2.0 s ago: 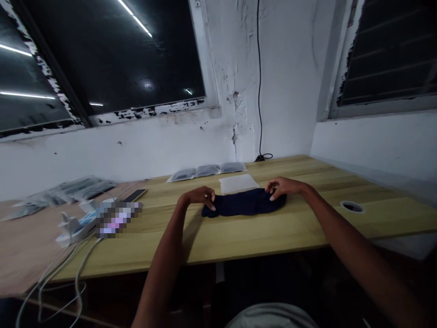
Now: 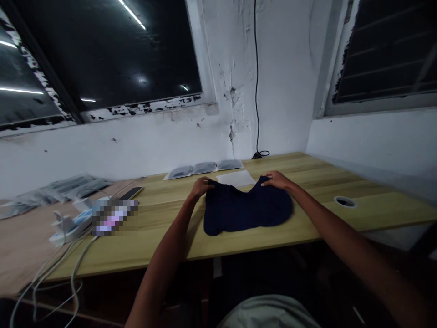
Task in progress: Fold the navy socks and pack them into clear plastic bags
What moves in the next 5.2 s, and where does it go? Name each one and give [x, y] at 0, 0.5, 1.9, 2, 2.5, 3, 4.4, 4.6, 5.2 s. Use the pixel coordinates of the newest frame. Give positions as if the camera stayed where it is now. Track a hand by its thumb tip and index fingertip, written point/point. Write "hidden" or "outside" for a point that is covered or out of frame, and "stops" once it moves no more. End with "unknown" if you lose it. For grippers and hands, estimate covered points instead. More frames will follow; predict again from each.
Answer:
navy sock fabric: [247, 208] [245, 218] [246, 202] [246, 203] [248, 229] [248, 209] [242, 198] [239, 193] [239, 192]
left hand: [217, 186]/[212, 182] [212, 217]/[219, 209] [235, 212]/[234, 197] [230, 230]/[230, 205] [207, 248]/[213, 241] [214, 195]/[209, 203] [207, 200]/[213, 196] [204, 197]/[209, 193] [206, 193]/[208, 189]
right hand: [261, 185]/[260, 180] [257, 220]/[249, 210] [269, 176]/[269, 171] [268, 186]/[265, 178] [294, 233]/[291, 232] [275, 204]/[271, 193] [268, 192]/[269, 188] [265, 188]/[266, 186] [265, 186]/[265, 184]

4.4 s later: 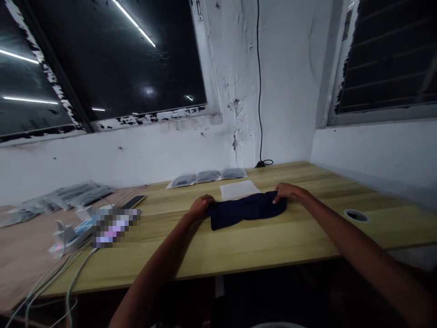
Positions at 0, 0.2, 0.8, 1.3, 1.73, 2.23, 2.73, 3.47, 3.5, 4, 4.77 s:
navy sock fabric: [247, 210] [243, 205] [243, 203] [244, 204] [246, 203] [240, 205] [239, 205] [231, 209] [231, 208] [239, 205] [244, 207]
left hand: [210, 211]/[217, 207] [208, 208]/[213, 204] [209, 204]/[211, 200] [217, 213]/[208, 202] [214, 214]/[213, 208] [224, 221]/[225, 213] [218, 216]/[218, 212] [216, 199]/[209, 207] [219, 202]/[209, 210] [230, 207]/[233, 198] [237, 197]/[238, 194]
right hand: [274, 204]/[274, 199] [270, 200]/[271, 198] [270, 197]/[270, 196] [271, 197]/[270, 192] [273, 197]/[274, 195] [247, 199]/[246, 187] [256, 209]/[250, 207] [245, 237]/[232, 218] [244, 238]/[231, 219] [242, 235]/[235, 217] [261, 216]/[240, 207]

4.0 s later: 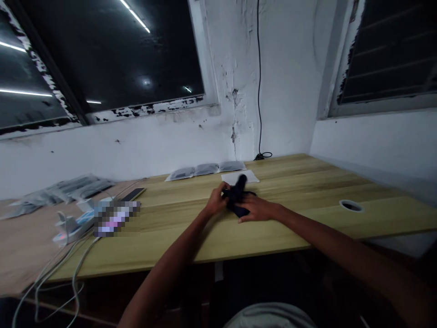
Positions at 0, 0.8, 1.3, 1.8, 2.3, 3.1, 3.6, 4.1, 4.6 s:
navy sock fabric: [236, 196] [241, 197] [255, 176] [234, 206] [238, 204] [256, 194] [241, 194] [235, 191] [234, 189]
clear plastic bag: [240, 177] [240, 177] [233, 186] [250, 194] [244, 191] [251, 185] [239, 189] [231, 191] [231, 190]
left hand: [228, 198]/[231, 189] [235, 188]/[236, 186] [227, 196]/[229, 196] [236, 194]/[237, 191] [239, 199]/[239, 184] [248, 202]/[258, 191] [228, 192]/[230, 192] [245, 204]/[248, 195] [246, 202]/[246, 200]
right hand: [239, 224]/[232, 208] [258, 206]/[237, 198] [257, 177]/[258, 180] [244, 211]/[230, 207] [246, 206]/[233, 201] [257, 195]/[256, 196] [249, 196]/[243, 187] [249, 201]/[245, 191] [248, 199]/[246, 202]

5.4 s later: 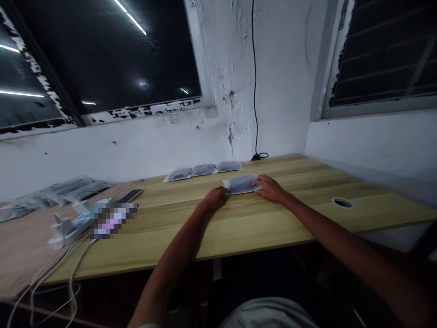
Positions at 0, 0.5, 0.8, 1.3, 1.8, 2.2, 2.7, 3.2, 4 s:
navy sock fabric: [241, 185] [248, 184] [251, 183] [240, 183] [239, 188] [242, 193] [245, 193] [261, 179] [260, 190]
clear plastic bag: [241, 185] [249, 185] [251, 184] [240, 183] [239, 184] [244, 185] [243, 185] [225, 183] [224, 179]
left hand: [227, 196]/[228, 198] [234, 199]/[235, 200] [239, 202]/[241, 203] [220, 188]/[222, 190] [228, 188]/[227, 191] [235, 193]/[237, 193] [235, 192]/[233, 192] [211, 188]/[213, 187] [259, 211]/[262, 197]
right hand: [256, 192]/[253, 188] [248, 199]/[247, 195] [245, 200]/[244, 200] [260, 183]/[261, 185] [249, 190]/[247, 188] [242, 201]/[237, 194] [249, 201]/[241, 190] [266, 168]/[263, 166] [275, 177]/[273, 170]

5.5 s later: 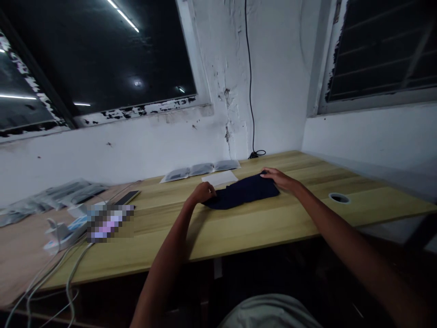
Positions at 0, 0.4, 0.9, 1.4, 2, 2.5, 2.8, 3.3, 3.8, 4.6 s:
navy sock fabric: [243, 191] [250, 211] [245, 198] [245, 197] [243, 198] [243, 197] [244, 197] [244, 196] [244, 196] [241, 191]
left hand: [215, 195]/[215, 196] [215, 195]/[214, 200] [227, 197]/[220, 195] [226, 216]/[231, 204] [236, 195]/[227, 207] [244, 212]/[239, 195] [241, 214]/[239, 195] [203, 199]/[212, 195] [201, 201]/[209, 197] [211, 190]/[208, 196]
right hand: [261, 177]/[260, 176] [267, 193]/[260, 195] [255, 198]/[251, 186] [259, 195]/[252, 185] [265, 207]/[253, 186] [265, 217]/[246, 189] [273, 217]/[252, 189] [279, 189]/[263, 181] [278, 192]/[261, 190] [261, 182]/[269, 187]

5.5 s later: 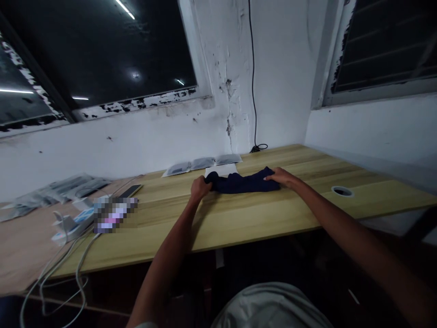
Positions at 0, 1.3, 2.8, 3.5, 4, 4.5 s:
navy sock fabric: [242, 183] [247, 185] [234, 197] [245, 189] [243, 186] [242, 184]
clear plastic bag: [222, 169] [224, 172] [248, 181] [245, 179] [245, 179] [241, 181]
left hand: [211, 184]/[207, 183] [218, 186]/[217, 181] [235, 191]/[236, 183] [242, 196]/[248, 181] [242, 194]/[241, 182] [235, 190]/[235, 190]
right hand: [264, 180]/[264, 179] [255, 195]/[243, 182] [243, 204]/[229, 196] [250, 194]/[243, 184] [248, 188]/[245, 175] [252, 190]/[256, 188]

